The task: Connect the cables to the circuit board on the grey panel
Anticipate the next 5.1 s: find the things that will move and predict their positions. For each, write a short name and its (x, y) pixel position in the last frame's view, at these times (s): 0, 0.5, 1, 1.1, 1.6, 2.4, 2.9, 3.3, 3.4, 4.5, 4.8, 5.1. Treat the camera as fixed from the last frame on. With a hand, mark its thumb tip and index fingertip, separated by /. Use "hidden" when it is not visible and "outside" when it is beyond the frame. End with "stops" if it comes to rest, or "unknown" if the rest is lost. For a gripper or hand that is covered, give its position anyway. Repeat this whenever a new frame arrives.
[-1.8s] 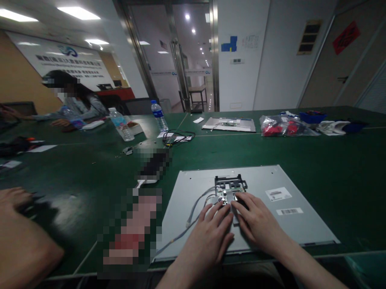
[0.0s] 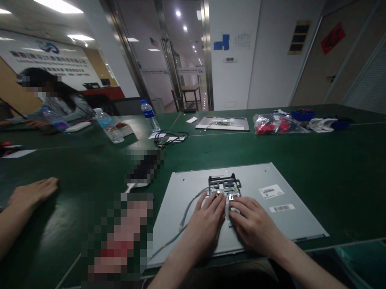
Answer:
grey wire cable bundle: (183, 218) (183, 218) (183, 218) (183, 218) (183, 218) (183, 218) (183, 218) (183, 218) (183, 218) (200, 197) stops
left hand: (225, 215)/(229, 200) (224, 215)/(229, 200) (223, 217)/(230, 202) (223, 218)/(230, 202) (224, 219)/(230, 202) (223, 218)/(230, 202) (222, 216)/(229, 200) (218, 218)/(231, 199) (219, 218)/(232, 200) (199, 205)/(202, 202) (202, 212)/(208, 208) (203, 209)/(210, 206)
right hand: (236, 219)/(227, 215) (232, 224)/(225, 214) (232, 223)/(223, 213) (232, 224)/(222, 214) (231, 225)/(223, 211) (231, 224)/(223, 216) (231, 224)/(227, 224) (231, 226)/(226, 226) (231, 226)/(227, 226) (232, 227)/(229, 231) stops

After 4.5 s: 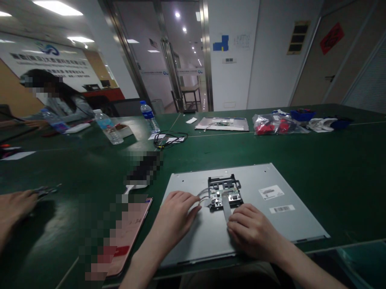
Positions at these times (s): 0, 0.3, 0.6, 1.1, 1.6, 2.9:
grey wire cable bundle: (199, 198) (199, 198) (199, 197) (199, 197) (201, 194) (183, 219)
left hand: (198, 206)/(201, 204) (202, 213)/(207, 210) (202, 211)/(210, 207) (203, 210)/(213, 205) (214, 213)/(222, 209) (220, 223)/(233, 207)

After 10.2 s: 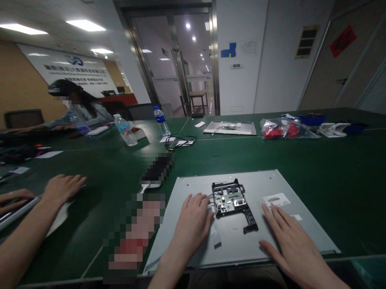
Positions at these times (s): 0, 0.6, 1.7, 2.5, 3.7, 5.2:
flat white ribbon cable: (215, 233) (215, 233) (234, 215) (232, 214) (233, 212) (233, 210)
grey wire cable bundle: (209, 202) (211, 198) (194, 221) stops
left hand: (209, 212)/(212, 204) (216, 212)/(222, 214) (231, 230)/(233, 233) (235, 231)/(238, 230) stops
right hand: (262, 242)/(264, 207) (254, 242)/(245, 226) (239, 233)/(231, 222) (238, 230)/(230, 221) (244, 224)/(234, 213) (241, 227)/(233, 220)

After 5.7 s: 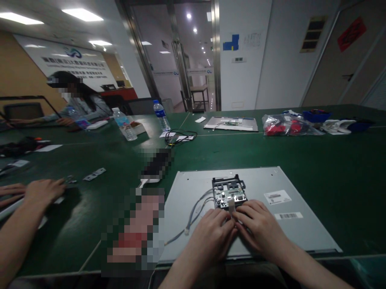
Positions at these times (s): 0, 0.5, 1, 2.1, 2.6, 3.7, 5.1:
left hand: (235, 229)/(236, 229) (234, 230)/(238, 226) (235, 229)/(238, 226) (234, 230)/(238, 226) (234, 229)/(237, 225) (230, 225)/(235, 210) (232, 226)/(237, 208)

